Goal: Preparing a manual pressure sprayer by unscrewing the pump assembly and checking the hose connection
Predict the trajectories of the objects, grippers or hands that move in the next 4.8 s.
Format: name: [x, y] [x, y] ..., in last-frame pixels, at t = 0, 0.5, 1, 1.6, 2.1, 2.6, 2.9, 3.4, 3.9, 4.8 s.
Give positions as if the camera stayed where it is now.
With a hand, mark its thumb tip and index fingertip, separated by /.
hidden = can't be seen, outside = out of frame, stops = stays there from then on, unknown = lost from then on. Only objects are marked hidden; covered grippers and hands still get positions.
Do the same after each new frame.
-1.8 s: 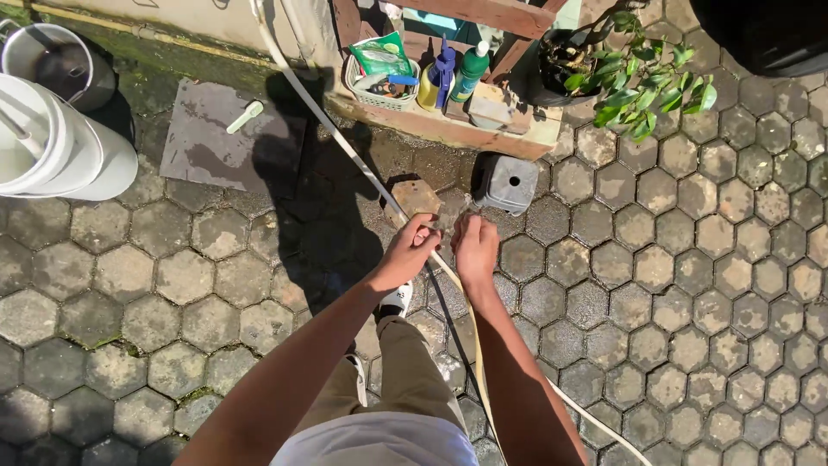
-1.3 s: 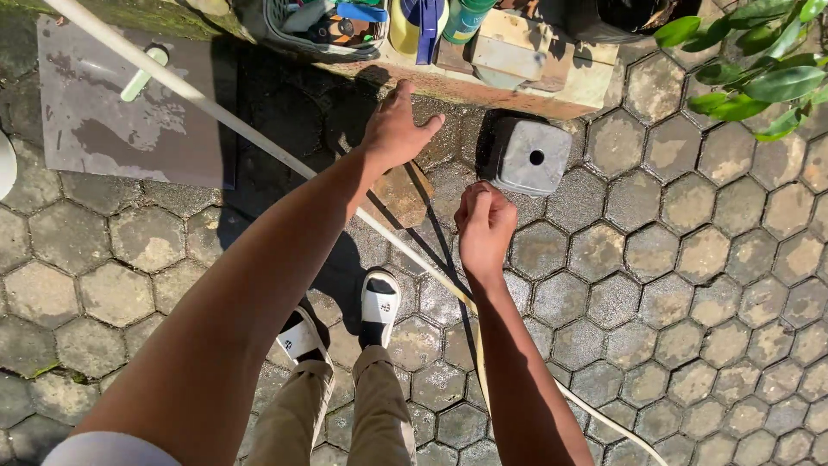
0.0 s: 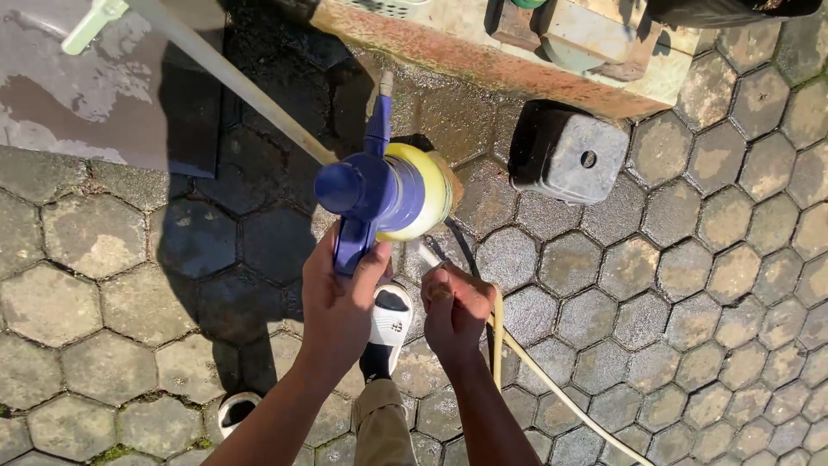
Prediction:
cream garden hose: [498, 311] [379, 329] [367, 281] [319, 342] stops
yellow sprayer bottle: [420, 194] [230, 324] [214, 316] [210, 314] [214, 308] [222, 308] [218, 315] [198, 288] [211, 297] [186, 316]
blue sprayer pump head: [366, 189] [177, 342] [178, 329] [142, 360] [112, 369] [120, 367] [106, 385] [77, 353] [127, 327] [118, 350]
left hand: [389, 246]/[385, 247] [206, 337]/[203, 357] [197, 314]/[193, 329] [159, 338]/[161, 343] [129, 339]/[130, 353] [132, 336]/[139, 343] [126, 361]/[124, 344] [89, 321]/[113, 332] [155, 305]/[152, 292] [152, 319]/[148, 326]
right hand: [446, 265]/[431, 318] [238, 345]/[256, 344] [261, 286]/[274, 275] [206, 335]/[212, 278] [221, 290]/[219, 266] [234, 284]/[224, 281] [230, 289]/[212, 277] [222, 285]/[223, 263] [204, 327]/[180, 263] [207, 333]/[218, 290]

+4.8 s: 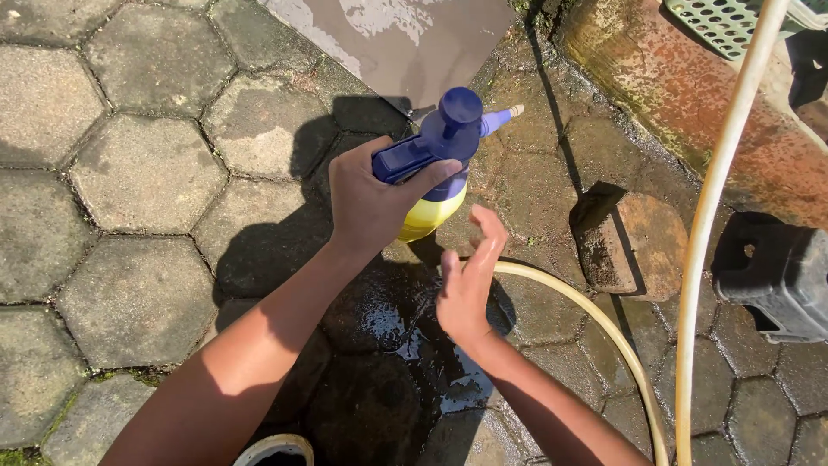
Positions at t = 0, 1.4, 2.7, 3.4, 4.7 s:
cream garden hose: [593, 309] [593, 309] [630, 260] [622, 268] [598, 307]
yellow sprayer bottle: [427, 215] [416, 239] [422, 236] [430, 240] [444, 242]
blue sprayer pump head: [445, 145] [391, 48] [311, 201] [303, 201] [303, 201]
left hand: [454, 160]/[412, 180] [357, 41]/[338, 79] [337, 198]/[294, 175] [436, 254]/[434, 211] [458, 256]/[455, 233]
right hand: [455, 250]/[477, 206] [411, 239]/[434, 210] [537, 211]/[542, 221] [490, 201]/[498, 203] [516, 221]/[480, 222]

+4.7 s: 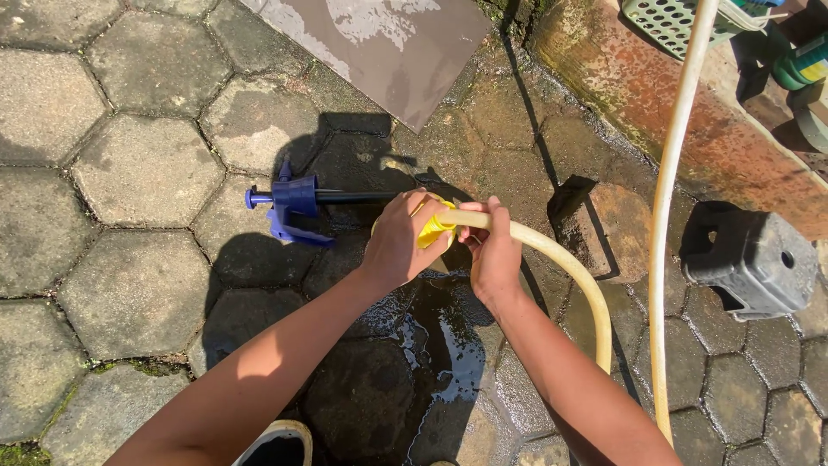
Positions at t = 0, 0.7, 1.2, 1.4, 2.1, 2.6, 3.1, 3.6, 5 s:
cream garden hose: [569, 263] [588, 275] [607, 254] [588, 262] [559, 259] [560, 268] [570, 271] [574, 272] [565, 268]
left hand: [446, 235]/[442, 214] [441, 234]/[437, 202] [442, 228]/[436, 198] [439, 230]/[436, 202] [435, 231]/[439, 201] [441, 239]/[435, 207] stops
right hand: [496, 200]/[464, 204] [460, 207]/[442, 212] [478, 195]/[457, 204] [454, 205]/[444, 221] [454, 204]/[448, 197] [454, 204]/[440, 200] stops

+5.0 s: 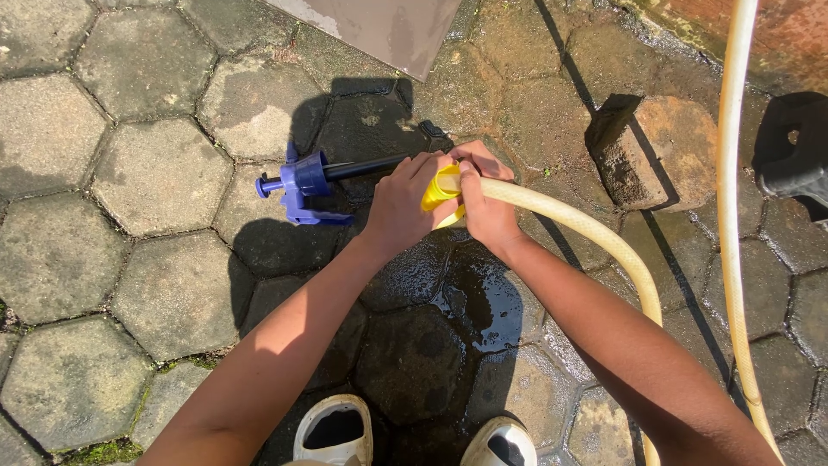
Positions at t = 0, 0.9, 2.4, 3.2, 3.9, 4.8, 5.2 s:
cream garden hose: [593, 228] [593, 228] [597, 231] [600, 235] [603, 235] [607, 237] [616, 237]
right hand: [466, 162]/[447, 156] [467, 161]/[448, 155] [466, 163]/[447, 156] [468, 168]/[451, 164] [471, 169]/[451, 165] [473, 177]/[454, 170] [474, 178]/[455, 169]

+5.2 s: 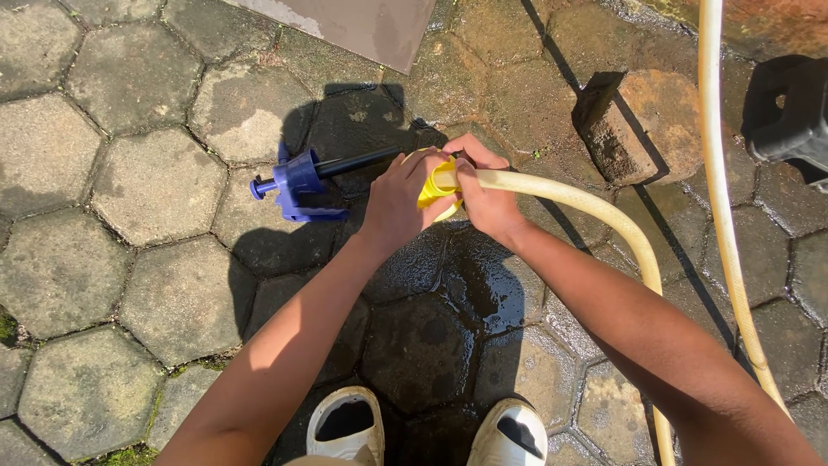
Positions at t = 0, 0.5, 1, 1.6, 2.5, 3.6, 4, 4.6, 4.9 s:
cream garden hose: [602, 210] [596, 208] [600, 190] [595, 164] [605, 147] [607, 151] [608, 154] [617, 154] [617, 152]
yellow sprayer bottle: [439, 188] [438, 189] [431, 184] [416, 181] [416, 180] [417, 180] [418, 181] [429, 182] [428, 180]
left hand: [453, 196]/[442, 164] [452, 197]/[443, 165] [447, 190]/[435, 160] [430, 175]/[412, 144] [428, 174]/[410, 141] [431, 173]/[411, 140] [432, 176]/[415, 142] [445, 183]/[431, 147] [443, 179]/[430, 146]
right hand: [459, 164]/[440, 157] [462, 162]/[441, 159] [481, 138]/[455, 155] [496, 121]/[479, 138] [521, 110]/[505, 124] [518, 111]/[502, 126] [517, 112]/[501, 128] [521, 115]/[506, 131] [523, 115]/[508, 132]

